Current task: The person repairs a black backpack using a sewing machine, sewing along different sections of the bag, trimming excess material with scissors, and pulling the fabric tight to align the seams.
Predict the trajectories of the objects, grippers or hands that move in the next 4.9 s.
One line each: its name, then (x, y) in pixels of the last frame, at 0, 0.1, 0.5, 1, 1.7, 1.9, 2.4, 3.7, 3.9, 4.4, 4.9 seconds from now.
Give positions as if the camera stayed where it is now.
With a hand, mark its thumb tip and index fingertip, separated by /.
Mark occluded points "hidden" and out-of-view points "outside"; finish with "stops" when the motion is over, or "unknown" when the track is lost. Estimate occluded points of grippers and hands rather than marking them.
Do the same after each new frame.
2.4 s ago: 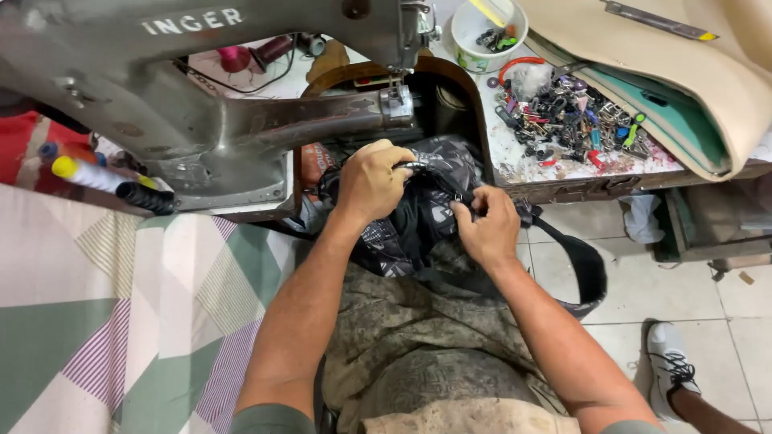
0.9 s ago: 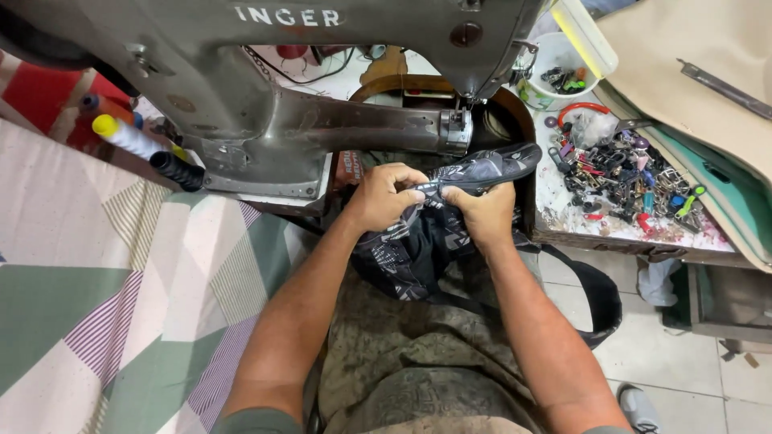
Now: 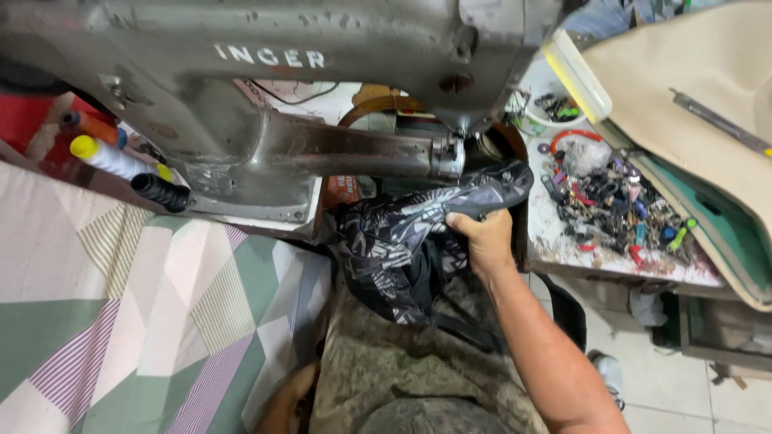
black patterned backpack: (410, 241) (415, 239) (420, 232) (414, 229) (429, 244) (432, 264) (423, 290) (464, 230) (462, 233) (455, 212) (466, 210)
beige bag with green lining: (697, 133) (697, 133) (697, 133) (697, 133) (697, 133) (697, 133) (697, 133) (697, 133) (697, 133) (697, 133) (735, 110)
left hand: (312, 388)/(311, 385) (312, 380)/(310, 376) (336, 274)/(331, 269) (320, 337)/(311, 332) (429, 296)/(417, 300) (445, 402)/(422, 390) (391, 276)/(398, 264) (443, 185)/(435, 181) (440, 190)/(433, 186) (438, 162)/(432, 140) (434, 161)/(446, 126)
right hand: (447, 216)/(457, 208) (450, 215)/(460, 207) (458, 215)/(467, 205) (454, 192)/(476, 179) (444, 231)/(452, 208) (433, 309)/(417, 290) (481, 269)/(457, 250) (469, 145)/(466, 128) (458, 120)/(473, 113) (489, 111)/(471, 93) outside/(766, 169)

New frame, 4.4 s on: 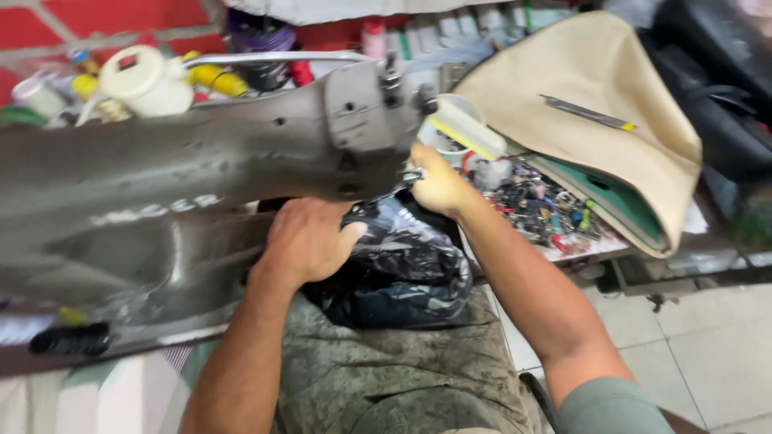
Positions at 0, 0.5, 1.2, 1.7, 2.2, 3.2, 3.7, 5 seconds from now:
beige bag with green lining: (587, 121) (581, 115) (583, 105) (575, 114) stops
beige and white strap: hidden hidden (527, 137) (513, 129) (578, 72) (741, 88) (684, 89) hidden
left hand: (360, 226)/(350, 204) (357, 224)/(359, 186) (362, 227)/(356, 197) (368, 231)/(355, 199) (363, 225)/(355, 199) (362, 226)/(352, 211) (361, 230)/(354, 197) (353, 222)/(347, 194)
right hand: (393, 163)/(371, 152) (652, 162)/(624, 152) (634, 121)/(644, 122) (518, 138)/(525, 132) (580, 97)/(585, 85) outside outside unknown

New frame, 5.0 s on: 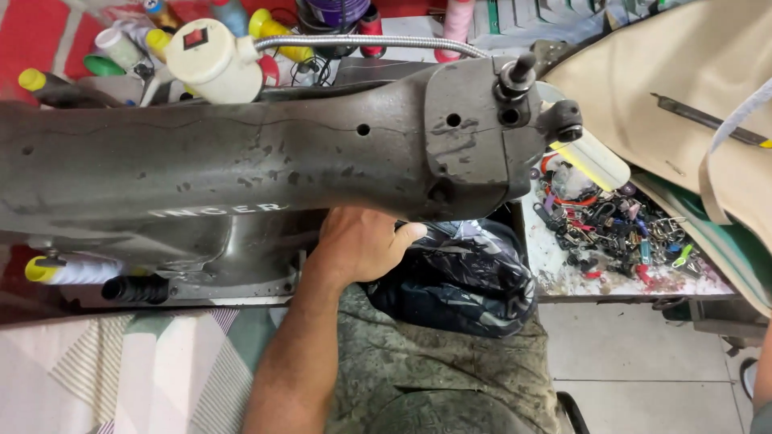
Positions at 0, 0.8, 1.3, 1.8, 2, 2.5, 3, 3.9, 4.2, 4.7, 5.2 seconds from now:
beige and white strap: hidden hidden hidden hidden (750, 116) (732, 167) (655, 94) (712, 63) (712, 66) (705, 71) (743, 104)

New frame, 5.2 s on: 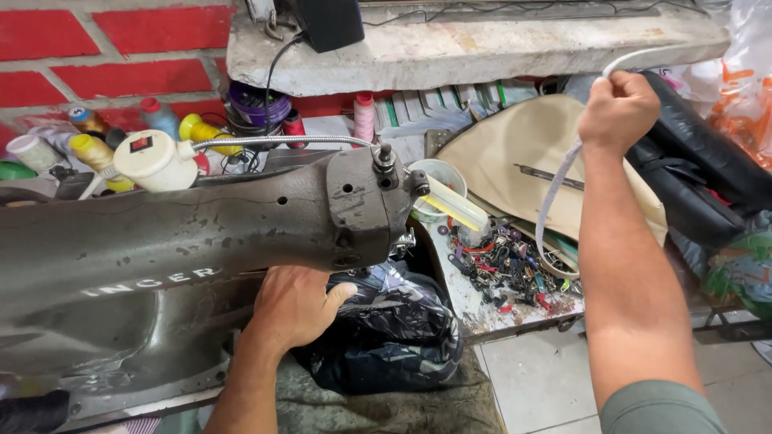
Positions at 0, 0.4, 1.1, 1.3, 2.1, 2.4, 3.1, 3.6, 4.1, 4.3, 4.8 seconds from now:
black patterned backpack: (386, 332) (385, 329) (382, 329) (387, 322) (364, 315) (366, 308) (365, 306) (363, 308) (368, 307) stops
beige and white strap: (564, 166) (570, 185) (590, 182) (589, 203) (598, 185) stops
left hand: (351, 288)/(336, 263) (354, 284)/(337, 264) (354, 283)/(340, 259) (353, 282)/(339, 254) (336, 283)/(334, 250) (346, 284)/(342, 250) (346, 300)/(342, 256) (348, 285)/(343, 256) (351, 289)/(348, 269) stops
right hand: (602, 83)/(600, 86) (602, 108)/(592, 118) (597, 102)/(609, 106) (578, 139)/(584, 127) (400, 275)/(393, 265) (391, 278)/(398, 274) (366, 299)/(364, 303) (380, 313)/(377, 313) (376, 316)/(374, 318) (375, 313)/(380, 320) (375, 261)/(385, 271)

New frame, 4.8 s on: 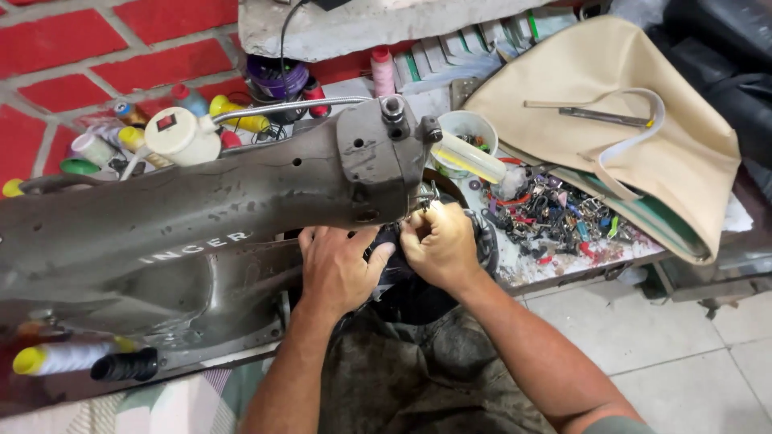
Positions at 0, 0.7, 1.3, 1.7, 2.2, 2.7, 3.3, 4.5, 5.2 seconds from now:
black patterned backpack: (408, 271) (411, 270) (428, 267) (412, 270) (406, 270) (394, 272) (394, 274) (403, 265) (407, 270)
right hand: (407, 228)/(417, 237) (434, 243)/(432, 252) (522, 287)/(522, 245) (409, 267)/(410, 253) (407, 264)/(395, 258) (406, 268)/(396, 264) (404, 265)/(396, 264) (404, 271)/(395, 269) (405, 267)/(403, 267)

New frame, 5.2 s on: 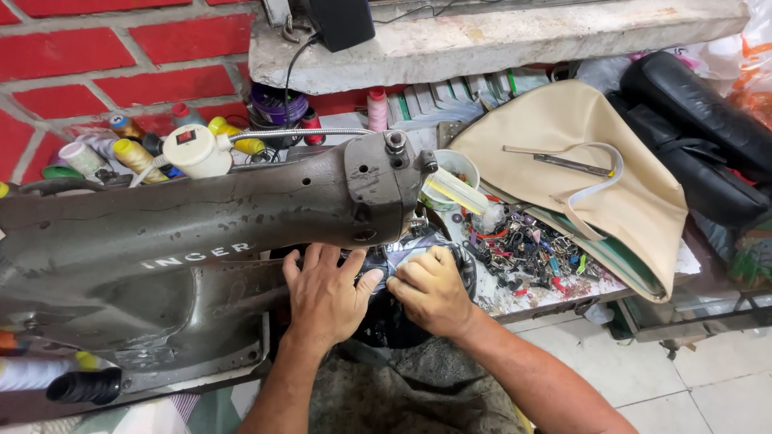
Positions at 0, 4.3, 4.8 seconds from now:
black patterned backpack: (392, 289) (367, 291) (367, 291)

